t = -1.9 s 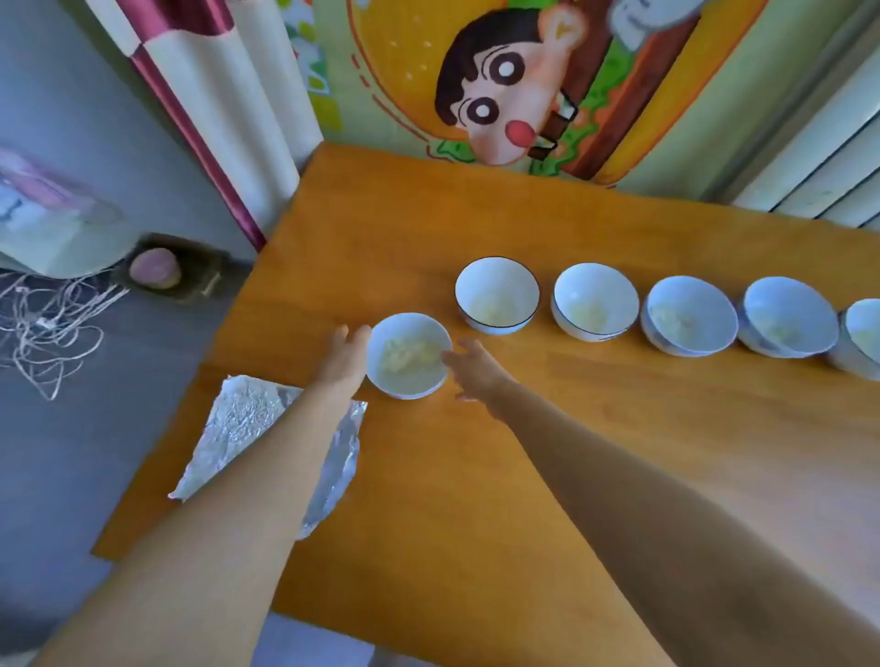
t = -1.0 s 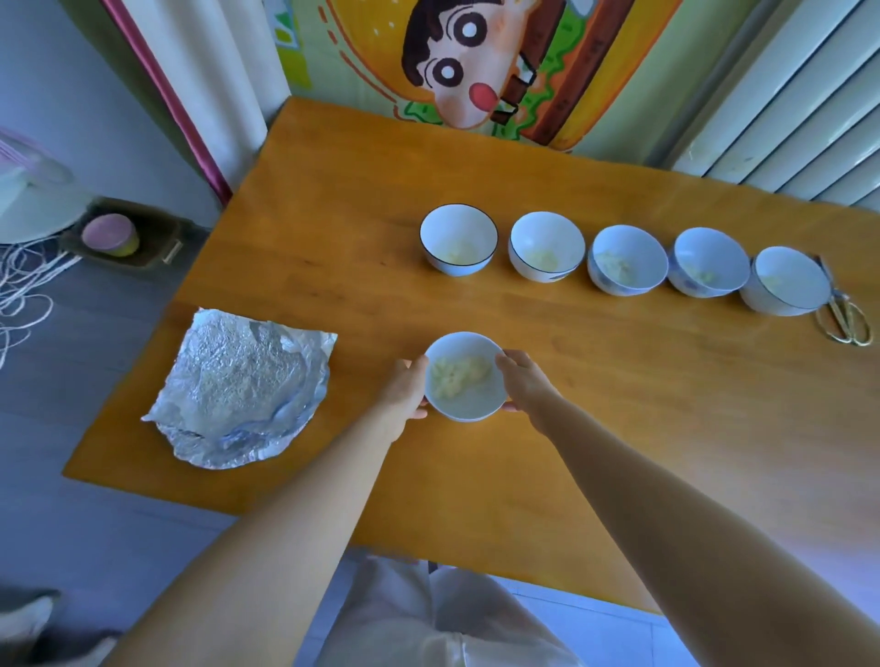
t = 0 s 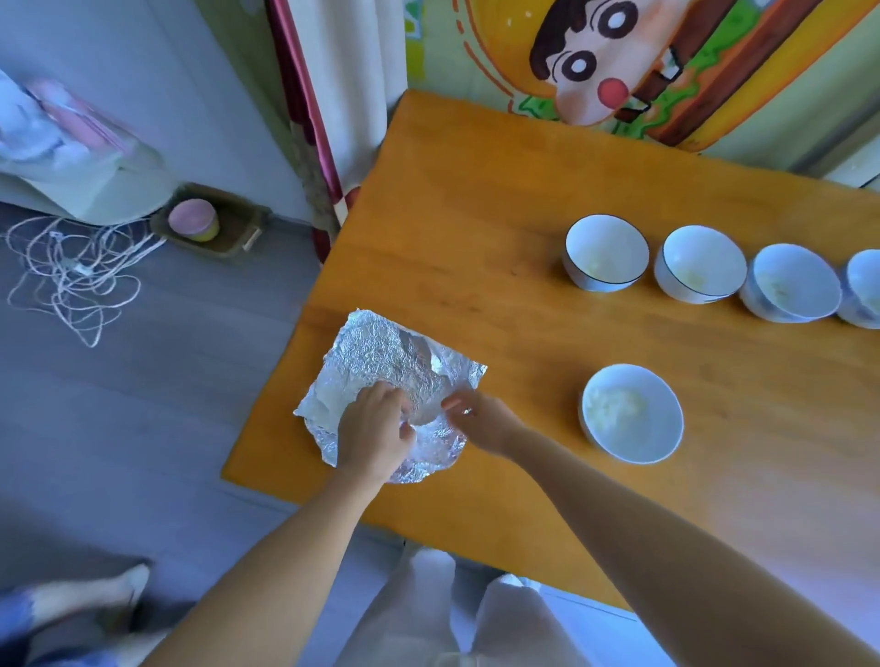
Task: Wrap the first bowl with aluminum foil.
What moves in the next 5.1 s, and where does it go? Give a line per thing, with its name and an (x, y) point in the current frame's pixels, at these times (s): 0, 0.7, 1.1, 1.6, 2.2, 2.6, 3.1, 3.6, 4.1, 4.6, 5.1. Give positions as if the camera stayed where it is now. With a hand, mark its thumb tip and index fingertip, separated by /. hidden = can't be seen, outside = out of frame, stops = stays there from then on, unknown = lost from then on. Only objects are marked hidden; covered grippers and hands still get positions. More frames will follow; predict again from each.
round aluminum foil sheet: (378, 371) (557, 373) (619, 428) (605, 431) (602, 420) (610, 422) (597, 423) (589, 419) (596, 423) (600, 421) (605, 423)
left hand: (407, 416)/(407, 402) (532, 323)/(526, 328) (611, 393)/(602, 390) (597, 383)/(596, 384) (606, 367)/(583, 341) (677, 451)/(630, 364) (666, 461)/(609, 363) (632, 405)/(592, 352) (659, 450)/(618, 363) (664, 459)/(609, 363) (674, 469)/(625, 363)
right hand: (455, 412)/(442, 406) (629, 312)/(602, 334) (709, 390)/(700, 398) (698, 387)/(699, 401) (693, 385)/(691, 396) (706, 382)/(712, 364) (642, 399)/(640, 364) (644, 393)/(640, 359) (641, 389)/(637, 354) (663, 383)/(665, 352) (677, 373)/(657, 346)

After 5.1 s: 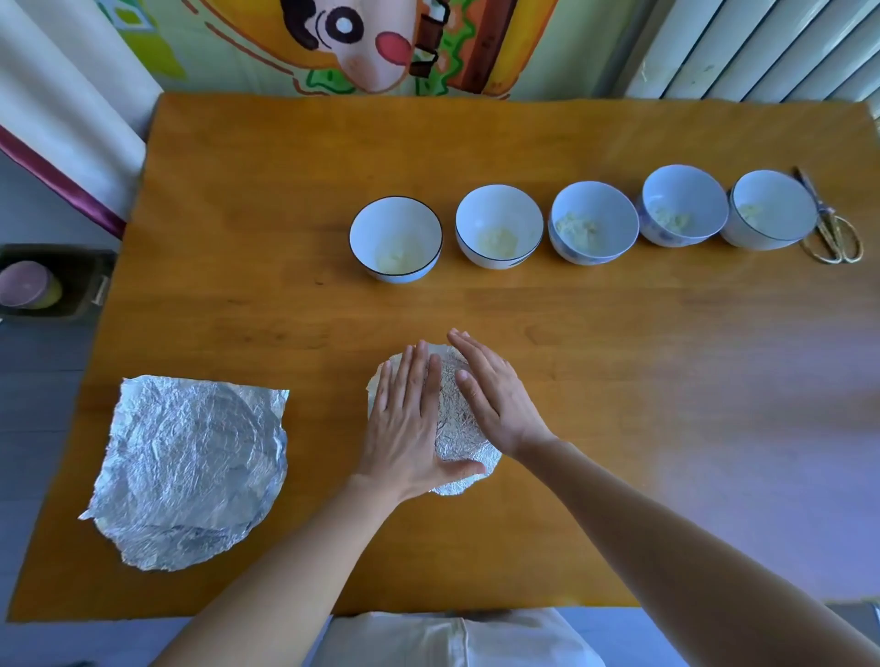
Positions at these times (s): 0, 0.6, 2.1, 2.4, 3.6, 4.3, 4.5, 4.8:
left hand: (488, 461)/(431, 358) (490, 461)/(429, 358) (434, 431)/(378, 359) (414, 413)/(380, 374) (448, 478)/(396, 363) (403, 398)/(387, 370) (449, 420)/(389, 357) (506, 441)/(463, 354)
right hand: (460, 366)/(453, 333) (496, 343)/(496, 316) (447, 364)/(453, 314) (449, 396)/(457, 349) (459, 472)/(466, 346) (473, 394)/(481, 349) (485, 387)/(485, 347) (501, 387)/(485, 373)

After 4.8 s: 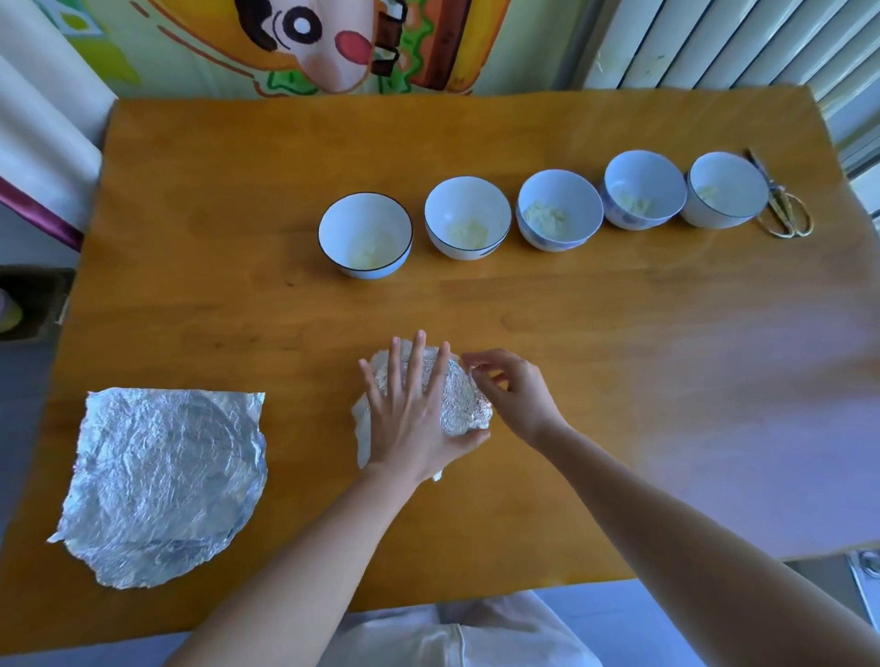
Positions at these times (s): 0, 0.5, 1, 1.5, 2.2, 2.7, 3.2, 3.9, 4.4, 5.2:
round aluminum foil sheet: (426, 403) (425, 407) (423, 406) (421, 406) (416, 405) (409, 412) (403, 417) (401, 417) stops
left hand: (487, 427)/(439, 344) (477, 420)/(440, 348) (475, 420)/(438, 348) (475, 420)/(438, 348) (480, 413)/(430, 345) (482, 410)/(393, 350) (455, 434)/(433, 358) (453, 432)/(432, 359) (453, 431)/(431, 358) (471, 409)/(390, 349)
right hand: (479, 374)/(462, 362) (482, 380)/(467, 363) (477, 383)/(468, 377) (476, 406)/(481, 397) (476, 391)/(472, 385) (449, 382)/(445, 378) (465, 395)/(458, 382) (461, 415)/(460, 410) (459, 415)/(460, 407) (440, 387)/(434, 384)

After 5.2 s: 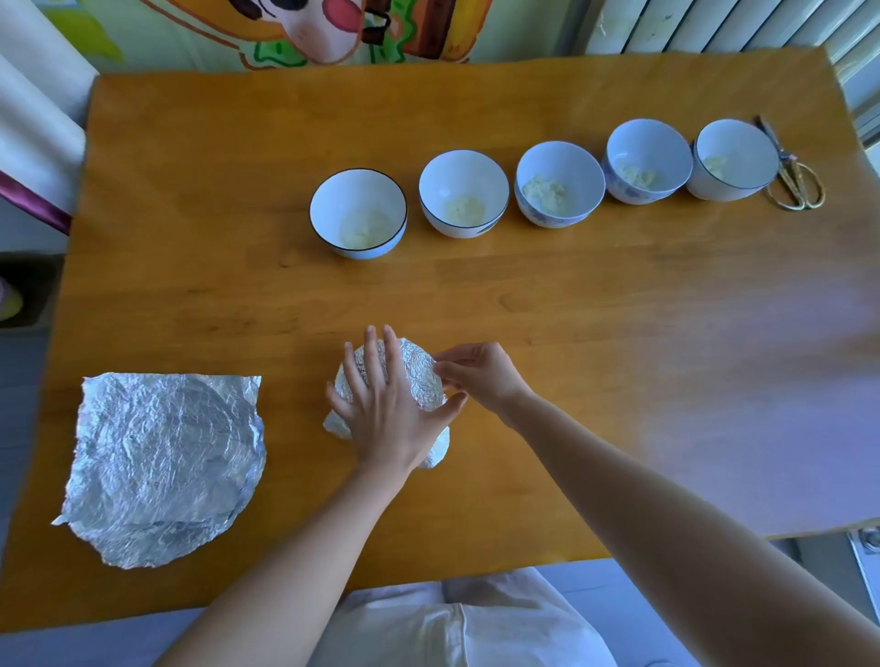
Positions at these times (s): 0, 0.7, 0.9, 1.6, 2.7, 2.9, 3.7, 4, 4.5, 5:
left hand: (469, 390)/(386, 331) (441, 414)/(412, 344) (440, 414)/(411, 344) (441, 396)/(412, 344) (448, 392)/(402, 341) (425, 379)/(374, 335) (309, 390)/(335, 412) stops
right hand: (437, 368)/(432, 365) (453, 393)/(441, 381) (444, 393)/(441, 385) (445, 386)/(439, 380) (422, 377)/(428, 390) (418, 373)/(424, 383) (418, 369)/(422, 387) (409, 372)/(428, 400) (427, 380)/(441, 394) (430, 384)/(441, 394)

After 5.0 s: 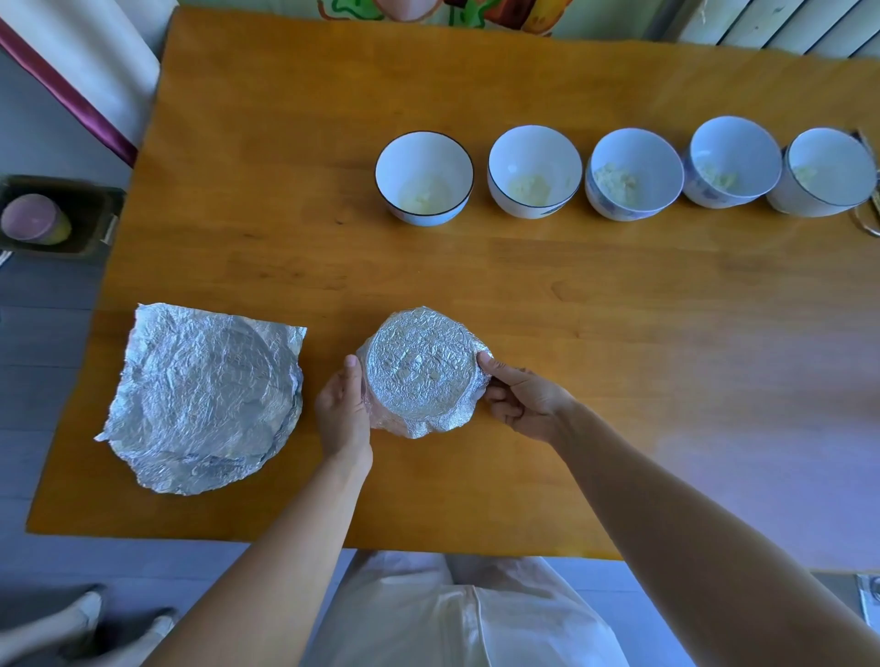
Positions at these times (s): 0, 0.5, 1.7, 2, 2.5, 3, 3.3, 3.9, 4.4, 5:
left hand: (355, 352)/(371, 374) (354, 358)/(378, 365) (490, 389)/(464, 310) (481, 382)/(458, 313) (479, 369)/(456, 316) (478, 365)/(459, 316) (473, 364)/(458, 316) (474, 360)/(456, 315) (477, 356)/(427, 300) (462, 374)/(388, 321)
right hand: (474, 360)/(483, 372) (474, 359)/(477, 370) (486, 356)/(473, 327) (476, 358)/(471, 347) (477, 356)/(477, 349) (480, 384)/(470, 359) (473, 374)/(476, 361) (473, 366)/(473, 359) (474, 354)/(460, 348) (463, 352)/(442, 334)

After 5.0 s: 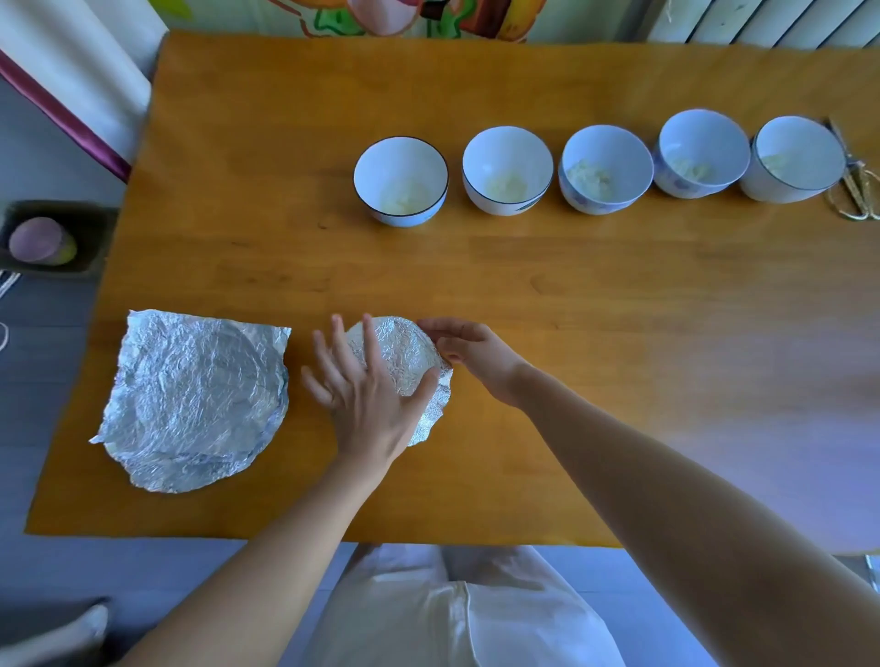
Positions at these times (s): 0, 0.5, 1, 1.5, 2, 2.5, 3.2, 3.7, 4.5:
left hand: (438, 365)/(367, 317) (446, 364)/(408, 309) (446, 365)/(406, 310) (447, 366)/(406, 311) (445, 365)/(407, 311) (445, 365)/(406, 312) (443, 364)/(406, 314) (442, 362)/(407, 313) (414, 353)/(350, 317)
right hand: (442, 345)/(422, 329) (441, 338)/(442, 346) (434, 348)/(451, 371) (433, 347)/(450, 368) (442, 358)/(429, 340) (442, 364)/(436, 358) (438, 360)/(434, 350) (443, 366)/(435, 355) (433, 348)/(405, 346)

